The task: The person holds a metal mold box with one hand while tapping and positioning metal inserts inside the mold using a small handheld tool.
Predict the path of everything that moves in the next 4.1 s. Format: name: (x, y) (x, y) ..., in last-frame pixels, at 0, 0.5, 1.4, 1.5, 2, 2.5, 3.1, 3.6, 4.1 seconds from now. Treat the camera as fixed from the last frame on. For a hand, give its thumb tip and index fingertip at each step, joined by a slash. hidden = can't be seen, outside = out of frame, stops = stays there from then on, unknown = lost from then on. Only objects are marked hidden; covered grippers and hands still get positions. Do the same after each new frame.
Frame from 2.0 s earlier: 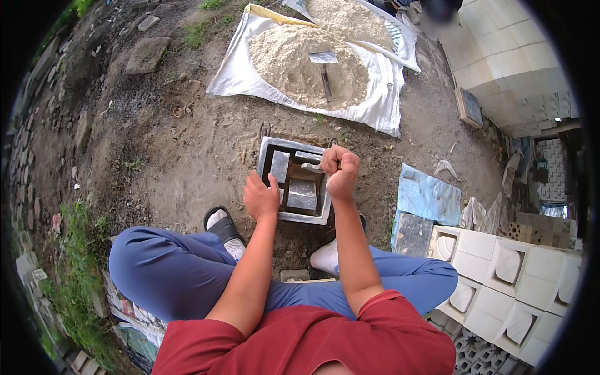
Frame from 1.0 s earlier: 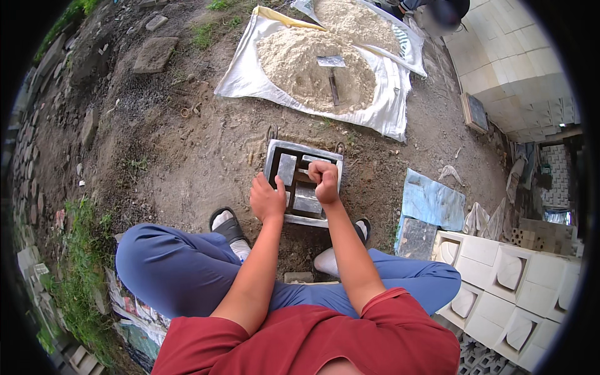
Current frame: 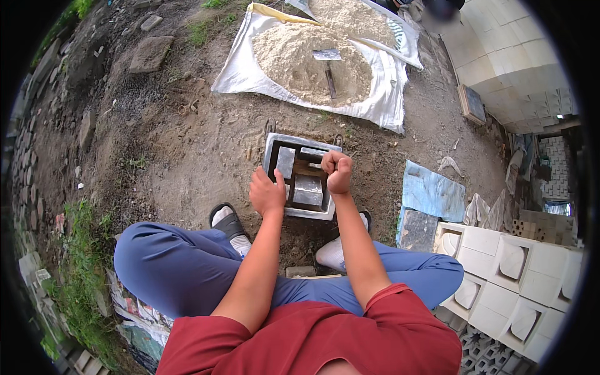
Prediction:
metal tamper with a block head: (319, 166) (316, 167) (320, 165) (321, 164) (311, 164) (315, 162) (318, 164) (313, 158) (310, 148)
right hand: (347, 158)/(335, 170) (337, 173)/(332, 178) (339, 156)/(332, 167) (344, 151)/(336, 165) (330, 165)/(324, 171) (346, 160)/(333, 169) (352, 145)/(332, 161) (330, 128)/(319, 149) (320, 125)/(315, 150)

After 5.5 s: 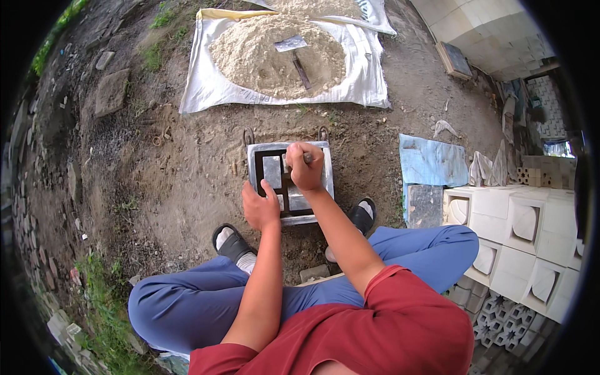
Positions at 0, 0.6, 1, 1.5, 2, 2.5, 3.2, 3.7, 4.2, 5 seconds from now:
metal tamper with a block head: (291, 166) (286, 173) (296, 161) (290, 164) (291, 171) (297, 166) (296, 167) (295, 174) stops
right hand: (293, 144)/(297, 164) (272, 157)/(280, 169) (309, 137)/(315, 164) (292, 144)/(294, 163) (292, 146)/(294, 166) (305, 132)/(309, 161) (310, 131)/(311, 160) (296, 141)/(302, 166) (281, 167)/(288, 181) (297, 156)/(299, 176)

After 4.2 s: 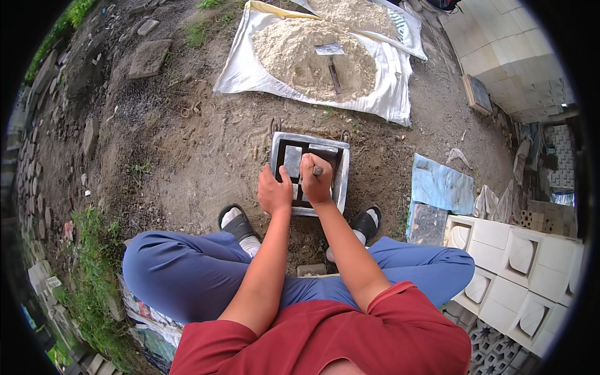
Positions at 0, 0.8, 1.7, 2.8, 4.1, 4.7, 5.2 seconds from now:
metal tamper with a block head: (314, 172) (315, 168) (317, 169) (319, 150) (316, 165) (321, 161) (330, 155)
right hand: (306, 155)/(309, 171) (323, 148)/(321, 167) (331, 143)/(326, 165) (327, 114)/(324, 139) (326, 138)/(326, 160) (321, 142)/(319, 162) (356, 131)/(350, 158)

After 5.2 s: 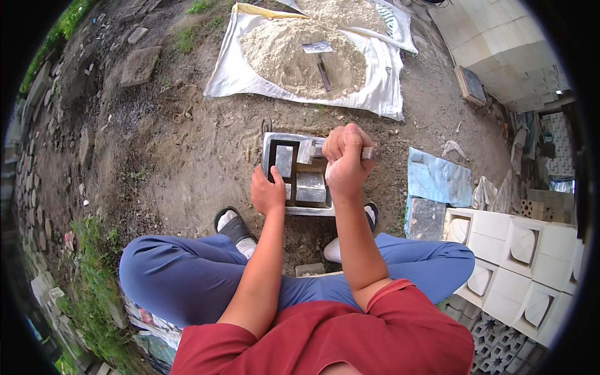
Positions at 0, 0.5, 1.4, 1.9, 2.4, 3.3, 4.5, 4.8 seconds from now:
metal tamper with a block head: (322, 152) (311, 166) (317, 158) (312, 163) (319, 147) (319, 141) (306, 163) (313, 152)
right hand: (348, 126)/(342, 154) (318, 141)/(317, 162) (330, 131)/(327, 153) (312, 144)/(309, 161) (329, 117)/(326, 143) (330, 114)/(327, 140) (323, 141)/(313, 157) (340, 126)/(324, 148)

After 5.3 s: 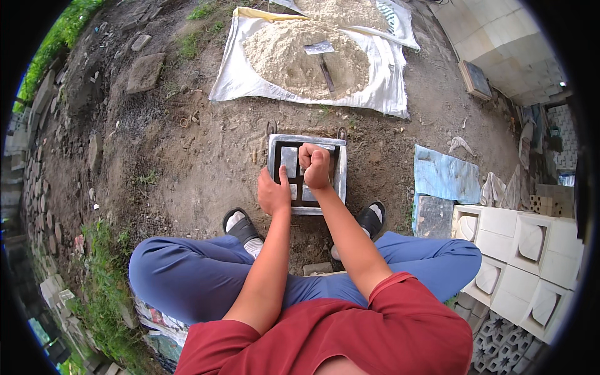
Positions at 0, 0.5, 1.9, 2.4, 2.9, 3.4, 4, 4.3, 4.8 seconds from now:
metal tamper with a block head: (305, 168) (313, 154) (317, 156) (302, 174) (314, 160) (310, 163) (308, 161) (315, 149) (310, 157)
right hand: (316, 146)/(309, 164) (340, 131)/(324, 152) (351, 130)/(332, 151) (309, 155)/(305, 171) (341, 140)/(325, 160) (336, 135)/(322, 156) (327, 139)/(316, 155) (350, 128)/(331, 146) (334, 133)/(321, 151)

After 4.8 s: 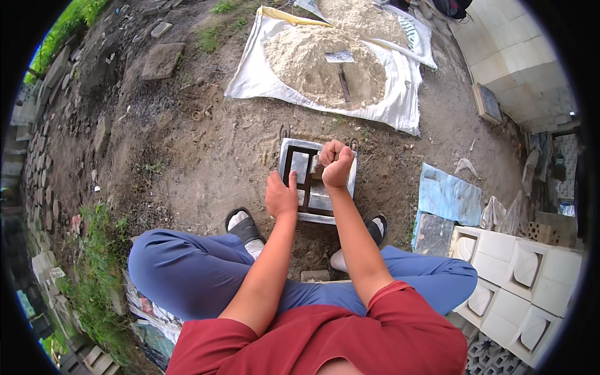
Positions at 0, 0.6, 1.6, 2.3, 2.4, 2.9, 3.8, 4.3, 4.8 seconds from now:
metal tamper with a block head: (322, 165) (314, 172) (321, 169) (311, 172) (317, 168) (300, 182) (316, 189) (314, 199) (312, 201)
right hand: (349, 144)/(333, 160) (325, 161)/(320, 169) (347, 143)/(333, 163) (321, 145)/(317, 164) (331, 136)/(322, 157) (308, 168)/(310, 180) (350, 168)/(334, 185) (330, 187)/(321, 200) (329, 195)/(321, 201)

